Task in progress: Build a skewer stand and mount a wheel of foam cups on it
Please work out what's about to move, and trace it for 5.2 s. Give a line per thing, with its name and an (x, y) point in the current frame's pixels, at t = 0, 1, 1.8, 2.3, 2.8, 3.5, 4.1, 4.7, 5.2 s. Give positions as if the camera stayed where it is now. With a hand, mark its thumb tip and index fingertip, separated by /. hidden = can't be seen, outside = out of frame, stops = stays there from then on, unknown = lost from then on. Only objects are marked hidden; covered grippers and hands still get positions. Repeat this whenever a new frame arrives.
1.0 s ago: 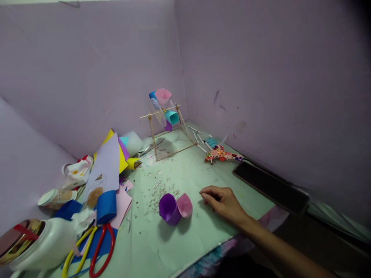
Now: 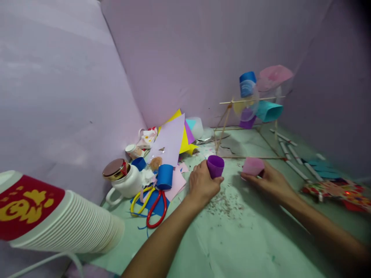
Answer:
blue foam cup: (165, 177) (212, 195) (222, 203) (226, 201) (225, 203) (223, 203) (232, 201) (245, 207) (251, 201)
left hand: (223, 179)/(211, 165) (221, 194)/(210, 178) (232, 202)/(222, 186) (196, 180)/(193, 196) (228, 205)/(219, 193) (234, 208)/(226, 197) (238, 216)/(233, 198) (236, 210)/(230, 207) (260, 214)/(230, 183)
right hand: (241, 174)/(246, 168) (236, 204)/(223, 181) (230, 200)/(220, 191) (231, 191)/(220, 188) (230, 197)/(217, 190) (230, 206)/(218, 190) (230, 204)/(219, 191) (257, 197)/(254, 166) (237, 175)/(243, 163)

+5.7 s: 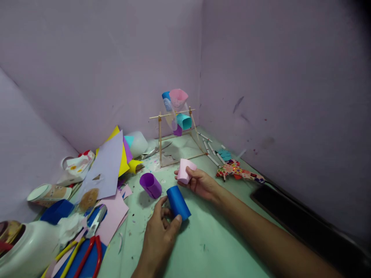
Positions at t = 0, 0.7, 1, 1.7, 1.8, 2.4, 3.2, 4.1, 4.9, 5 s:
purple foam cup: (151, 185) (151, 185) (151, 185) (151, 185) (151, 185) (151, 185) (150, 196) hidden (169, 201) (170, 200)
small pink foam cup: (185, 171) (187, 181) (184, 180) (165, 179) (164, 177) (184, 169) (181, 174) (189, 195) (187, 200) (187, 199)
blue foam cup: (178, 204) (165, 206) (121, 200) (138, 195) (138, 194) (126, 196) (104, 201) stops
left hand: (179, 212)/(166, 197) (175, 212)/(157, 191) (134, 205)/(116, 191) (144, 202)/(132, 188) (144, 202)/(132, 188) unknown
right hand: (184, 167)/(180, 169) (184, 189)/(179, 178) (179, 187)/(178, 174) (160, 188)/(160, 176) (160, 189)/(160, 177) (180, 175)/(181, 165) (176, 179)/(177, 176) (188, 210)/(184, 192) (188, 214)/(188, 208) (188, 214)/(188, 208)

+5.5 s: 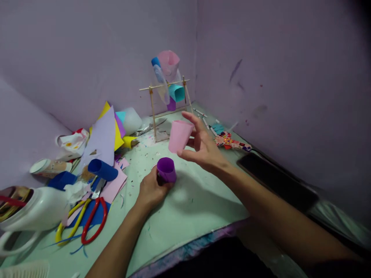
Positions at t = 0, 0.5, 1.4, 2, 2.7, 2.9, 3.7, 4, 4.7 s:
purple foam cup: (166, 170) (171, 174) (175, 165) (175, 171) (175, 168) (177, 171) (176, 178) (180, 175) (182, 171)
small pink foam cup: (180, 137) (165, 160) (172, 159) (172, 161) (173, 163) (174, 166) (173, 174) (176, 170) (178, 164)
scissors with red and yellow handles: (87, 212) (87, 212) (87, 212) (87, 212) (87, 212) (87, 212) (87, 212) (87, 212) (90, 204)
left hand: (171, 182)/(166, 170) (170, 183)/(168, 171) (170, 184)/(163, 162) (171, 184)/(164, 163) (174, 178)/(166, 159) (173, 181)/(168, 162) (171, 184)/(173, 171) (125, 193)/(124, 184) (85, 223)/(90, 220)
right hand: (177, 155)/(180, 119) (169, 167)/(158, 147) (167, 176)/(165, 147) (170, 184)/(163, 165) (169, 180)/(175, 149) (166, 184)/(169, 162) (172, 187)/(169, 169) (173, 183)/(171, 169) (175, 175)/(174, 163)

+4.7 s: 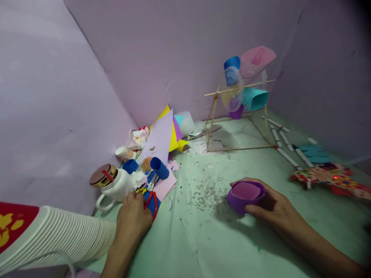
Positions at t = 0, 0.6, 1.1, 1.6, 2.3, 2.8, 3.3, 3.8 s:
purple foam cup: (245, 198) (248, 198) (251, 200) (259, 193) (241, 200) (237, 201) (237, 199) (233, 183)
small pink foam cup: (246, 191) (247, 191) (250, 191) (257, 184) (240, 192) (236, 193) (237, 197) (232, 171)
scissors with red and yellow handles: (148, 193) (140, 195) hidden hidden (203, 185) (202, 188) (208, 190) (177, 172)
left hand: (143, 208)/(145, 206) (140, 193)/(141, 200) unknown
right hand: (242, 205)/(238, 185) (246, 209)/(236, 184) (251, 212)/(236, 183) (257, 202)/(243, 177) (238, 210)/(230, 182) (233, 212)/(228, 189) (234, 213)/(231, 190) (228, 186)/(233, 163)

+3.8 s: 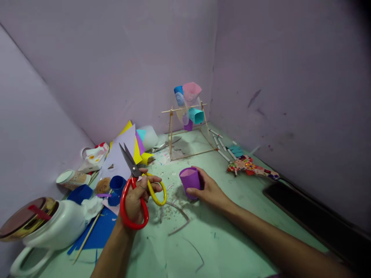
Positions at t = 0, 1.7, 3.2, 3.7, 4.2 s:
purple foam cup: (190, 184) (195, 189) (211, 176) (211, 176) (208, 180)
small pink foam cup: (188, 174) (194, 181) hidden (210, 176) (208, 180)
scissors with red and yellow handles: (138, 185) (141, 193) (171, 194) (174, 196) (176, 197)
left hand: (151, 175)/(145, 169) (157, 184)/(153, 177) (169, 201)/(177, 185) (162, 199)/(175, 183) (164, 200)/(176, 183)
right hand: (187, 188)/(190, 167) (181, 242)/(172, 244) (207, 186)/(202, 177) (206, 191)/(202, 180) (206, 193)/(202, 184)

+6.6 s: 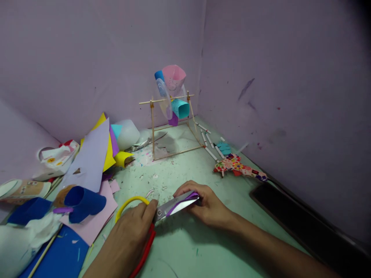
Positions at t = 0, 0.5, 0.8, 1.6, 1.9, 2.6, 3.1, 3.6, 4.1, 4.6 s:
purple foam cup: (191, 201) (186, 205) (186, 205) (177, 198) (177, 199) (166, 209) (169, 213) (169, 212) (169, 211) (167, 206)
small pink foam cup: hidden hidden hidden (177, 195) (177, 191) (168, 206) (171, 211) (172, 210) (170, 206) (168, 201)
scissors with red and yellow handles: (155, 214) (159, 214) (158, 216) (127, 204) (133, 205) (124, 213) stops
thin purple foam strip: (184, 200) (175, 211) (174, 212) outside stops
left hand: (142, 222)/(158, 206) (147, 221)/(160, 207) (145, 224)/(159, 211) (128, 204)/(132, 199) (132, 206)/(129, 194) (169, 217)/(157, 191) (167, 221)/(159, 189) (166, 221)/(161, 187) (168, 218)/(163, 186) (165, 218)/(160, 185)
right hand: (183, 206)/(176, 200) (183, 211)/(171, 208) (183, 211)/(171, 206) (175, 212)/(172, 189) (175, 210)/(173, 185) (176, 212)/(172, 195) (182, 207)/(174, 219) (179, 210)/(179, 223) (184, 209)/(185, 221) (177, 205)/(176, 213)

